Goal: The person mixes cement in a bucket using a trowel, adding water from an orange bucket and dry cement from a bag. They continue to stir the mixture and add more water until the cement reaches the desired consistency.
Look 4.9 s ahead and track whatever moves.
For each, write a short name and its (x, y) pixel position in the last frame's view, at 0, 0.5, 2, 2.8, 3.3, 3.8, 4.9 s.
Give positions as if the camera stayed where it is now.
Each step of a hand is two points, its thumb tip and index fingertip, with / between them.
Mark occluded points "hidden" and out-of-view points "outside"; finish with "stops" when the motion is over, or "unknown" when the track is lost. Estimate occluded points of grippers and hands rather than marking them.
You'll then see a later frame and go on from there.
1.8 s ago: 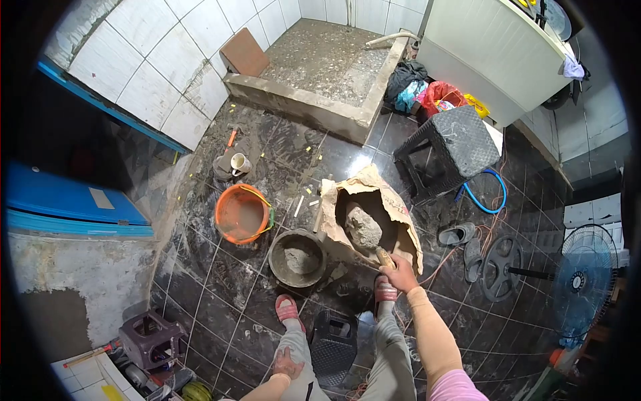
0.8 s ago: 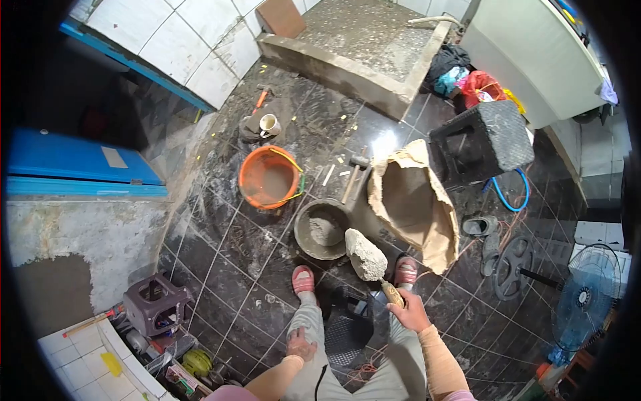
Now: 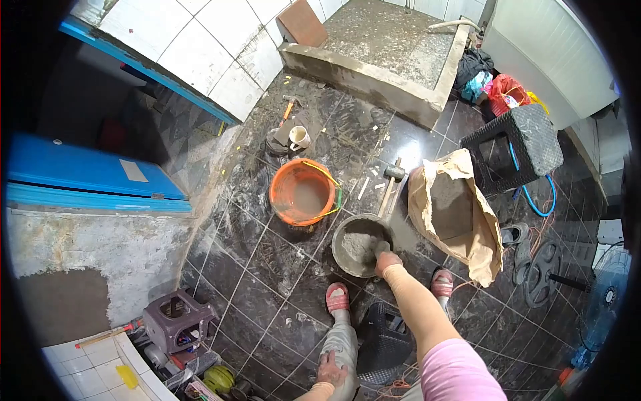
wooden-handled metal trowel: (382, 251) (397, 263) hidden (440, 218) (462, 222) (469, 233) (471, 233)
left hand: (346, 367)/(329, 351) (350, 363)/(332, 347) (346, 339)/(335, 331) (365, 345)/(348, 334) (358, 361)/(339, 343) (354, 362)/(338, 343) (352, 360)/(335, 342)
right hand: (379, 267)/(384, 262) (414, 284)/(420, 279) (434, 219)/(437, 211) (439, 227)/(445, 224) (469, 253)/(471, 246) (476, 270)/(478, 265) (478, 272)/(479, 265)

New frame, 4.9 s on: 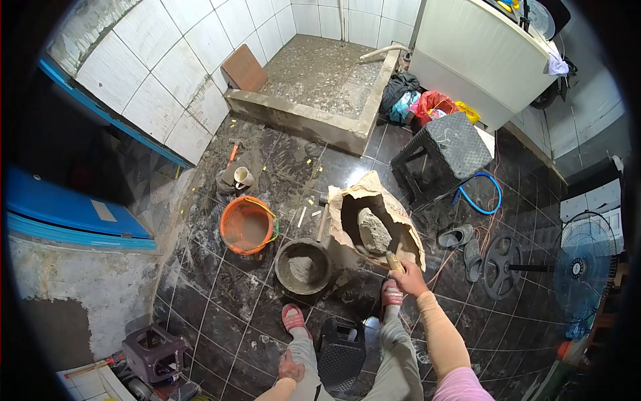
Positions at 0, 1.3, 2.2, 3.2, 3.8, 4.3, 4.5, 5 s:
wooden-handled metal trowel: (381, 242) (312, 275) (325, 280) hidden (365, 245) (366, 239) stops
left hand: (302, 365)/(285, 350) (292, 368)/(275, 355) (297, 364)/(282, 351) (290, 356)/(275, 345) (304, 352)/(286, 343) (297, 354)/(281, 344) (297, 357)/(286, 350) (301, 365)/(288, 358)
right hand: (392, 274)/(395, 267) (315, 284)/(320, 283) (339, 300)/(345, 294) (367, 239)/(371, 235) (364, 244)/(368, 240) (365, 247)/(376, 242) (366, 246)/(375, 241) (373, 255)/(378, 247)

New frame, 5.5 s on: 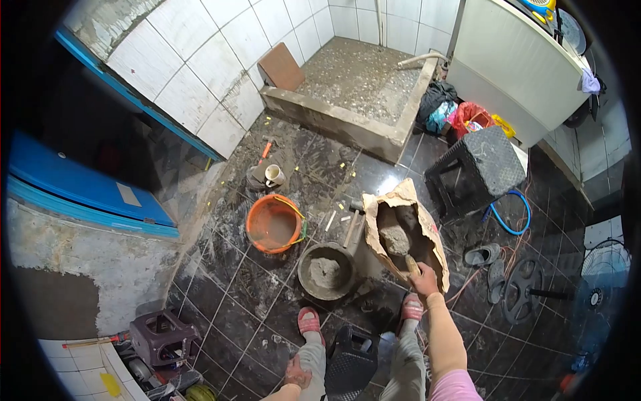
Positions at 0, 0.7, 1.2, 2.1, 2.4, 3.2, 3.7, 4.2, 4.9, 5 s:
wooden-handled metal trowel: (401, 249) (413, 251) (408, 254) (382, 296) (346, 291) (336, 284) (364, 299) (422, 252) (397, 250) (394, 250)
left hand: (311, 372)/(294, 356) (310, 371)/(294, 355) (307, 368)/(291, 353) (299, 362)/(283, 343) (300, 368)/(283, 343) (297, 364)/(280, 342) (303, 366)/(281, 342) (322, 371)/(300, 346) (314, 349)/(299, 326) (315, 348)/(300, 325)
right hand: (411, 275)/(414, 267) (420, 286)/(423, 274) (413, 285)/(417, 282) (390, 338)/(396, 325) (353, 317)/(358, 311) (337, 294)/(343, 292) (383, 328)/(387, 319) (424, 270)/(426, 266) (400, 253)/(404, 254) (399, 253)/(404, 254)

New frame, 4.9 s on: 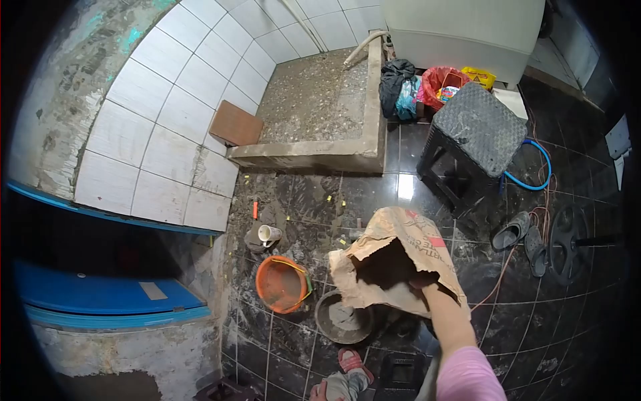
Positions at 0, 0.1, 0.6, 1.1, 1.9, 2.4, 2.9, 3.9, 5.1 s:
wooden-handled metal trowel: (403, 281) (401, 280) (394, 276) (394, 282) (398, 295) (400, 301) (398, 304) (347, 337) (336, 336)
left hand: (340, 400)/(322, 382) (342, 399)/(323, 381) outside/(323, 383) outside/(330, 400) outside outside outside outside outside
right hand: (408, 282)/(416, 278) (407, 281)/(415, 278) (391, 285)/(394, 282) (404, 302)/(408, 293) (413, 329)/(418, 318) (414, 337)/(418, 327) (412, 339)/(417, 329) (356, 356)/(363, 349) (338, 349)/(345, 344)

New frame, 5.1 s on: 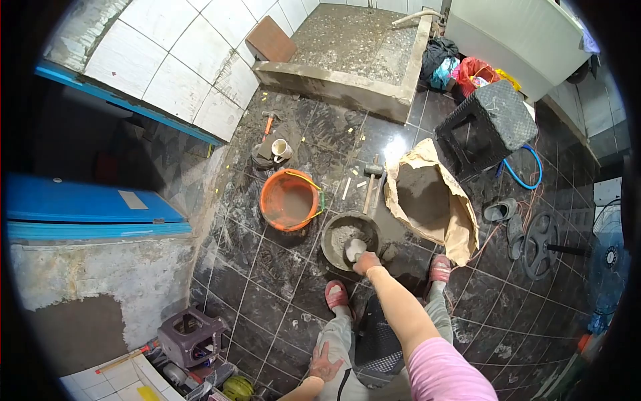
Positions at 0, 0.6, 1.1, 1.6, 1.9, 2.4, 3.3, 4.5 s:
wooden-handled metal trowel: (357, 253) (446, 254) (433, 226) (424, 208) (420, 200) (434, 210) (430, 245) (369, 263)
left hand: (344, 361)/(324, 342) (349, 353)/(329, 333) (352, 339)/(335, 320) (361, 336)/(342, 317) (363, 345)/(345, 326) (352, 354)/(332, 334) (345, 354)/(326, 334) (343, 360)/(323, 341)
right hand: (358, 266)/(362, 263) (460, 294)/(464, 279) (421, 212)/(424, 210) (404, 215)/(405, 208) (421, 215)/(428, 206) (442, 240)/(445, 230) (441, 288)/(445, 273) (382, 279)/(385, 281)

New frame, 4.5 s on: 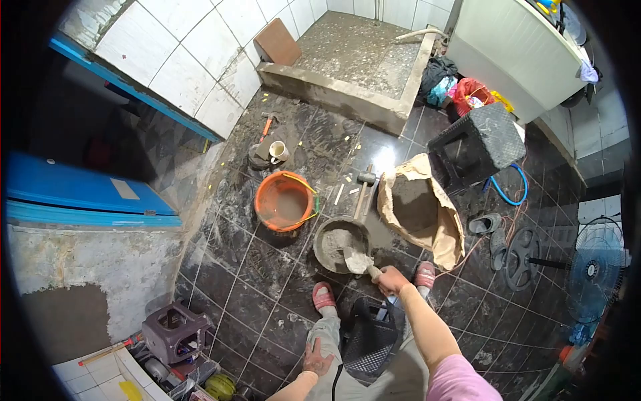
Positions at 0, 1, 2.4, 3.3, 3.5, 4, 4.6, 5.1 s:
wooden-handled metal trowel: (363, 265) hidden (426, 218) (429, 231) (428, 237) (383, 272) (351, 252) (361, 265)
left hand: (334, 356)/(315, 338) (340, 337)/(325, 320) (340, 353)/(320, 334) (333, 351)/(315, 331) stops
right hand: (374, 280)/(377, 282) (410, 219)/(410, 217) (435, 251)/(438, 240) (433, 268)/(435, 260) (432, 277)/(435, 268) (395, 305)/(397, 292) (352, 263)/(359, 261) (365, 271)/(372, 280)

